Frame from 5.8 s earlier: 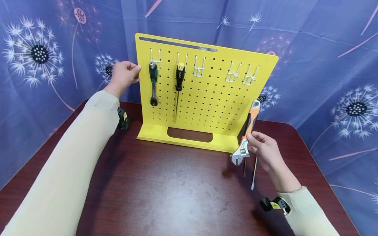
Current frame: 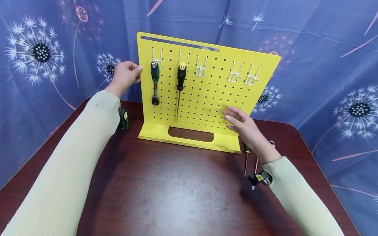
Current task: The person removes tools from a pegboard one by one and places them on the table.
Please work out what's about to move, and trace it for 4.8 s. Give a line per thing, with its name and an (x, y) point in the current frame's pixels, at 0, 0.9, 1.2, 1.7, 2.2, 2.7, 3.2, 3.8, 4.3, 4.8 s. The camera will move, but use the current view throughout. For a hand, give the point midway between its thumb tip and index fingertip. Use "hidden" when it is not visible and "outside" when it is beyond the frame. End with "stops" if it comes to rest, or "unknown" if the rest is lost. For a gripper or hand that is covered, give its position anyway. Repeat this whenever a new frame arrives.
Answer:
right hand: (230, 111) (196, 96) (191, 92) (185, 88) (182, 86) (182, 87) (179, 89) stops

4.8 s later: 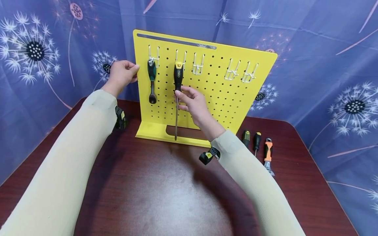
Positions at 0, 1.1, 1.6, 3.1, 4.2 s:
long screwdriver with black and yellow handle: (177, 96) (178, 100) (180, 105) (222, 125) (265, 145)
right hand: (178, 89) (179, 93) (182, 100) (225, 119) (268, 134)

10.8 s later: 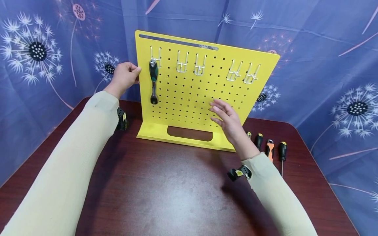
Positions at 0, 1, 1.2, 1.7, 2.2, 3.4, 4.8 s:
ratchet wrench with green and black handle: (154, 81) (154, 81) (154, 81) (154, 82) (154, 83) (153, 84) (165, 107)
right hand: (216, 104) (165, 83) (162, 81) (157, 78) (153, 78) (151, 79) (164, 101)

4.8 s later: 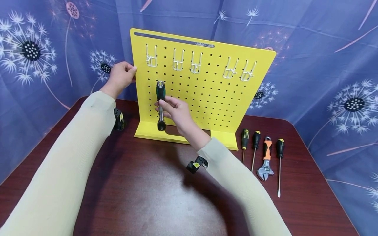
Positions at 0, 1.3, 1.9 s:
ratchet wrench with green and black handle: (161, 106) (200, 125) (218, 131)
right hand: (160, 100) (200, 119) (219, 125)

